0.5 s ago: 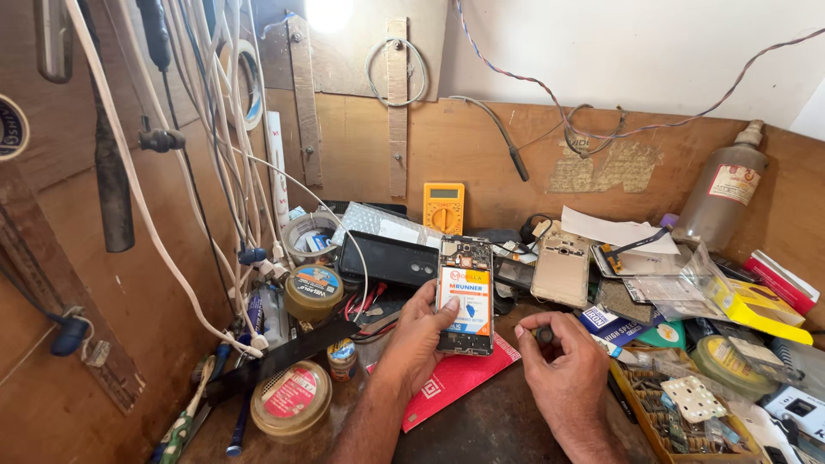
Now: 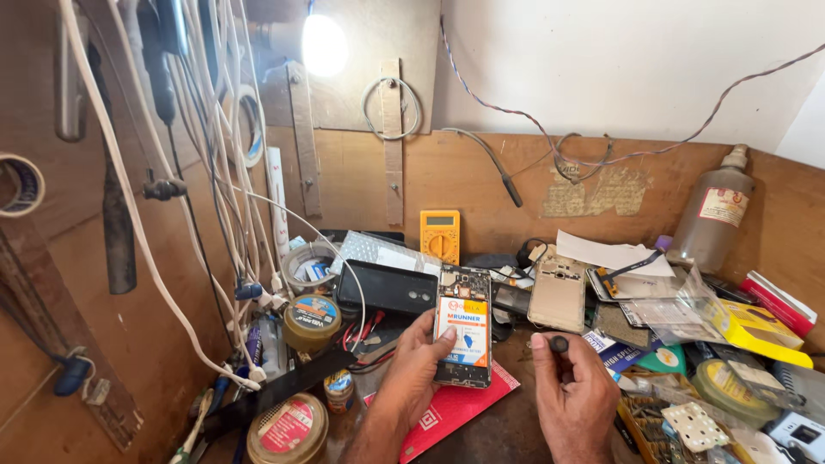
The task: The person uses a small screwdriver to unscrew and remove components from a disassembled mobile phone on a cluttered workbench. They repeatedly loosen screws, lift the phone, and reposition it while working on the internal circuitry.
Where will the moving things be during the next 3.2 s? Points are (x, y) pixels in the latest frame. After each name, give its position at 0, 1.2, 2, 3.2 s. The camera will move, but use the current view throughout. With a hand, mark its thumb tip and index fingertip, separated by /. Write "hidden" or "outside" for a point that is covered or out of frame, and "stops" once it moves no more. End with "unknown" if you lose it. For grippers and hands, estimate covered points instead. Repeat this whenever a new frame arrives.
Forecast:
disassembled phone with orange and white battery: (463, 326) (474, 338) (471, 341) (463, 377)
left hand: (455, 330)/(461, 310) (460, 331)/(463, 314) (458, 332)/(465, 321) (459, 397)/(433, 345)

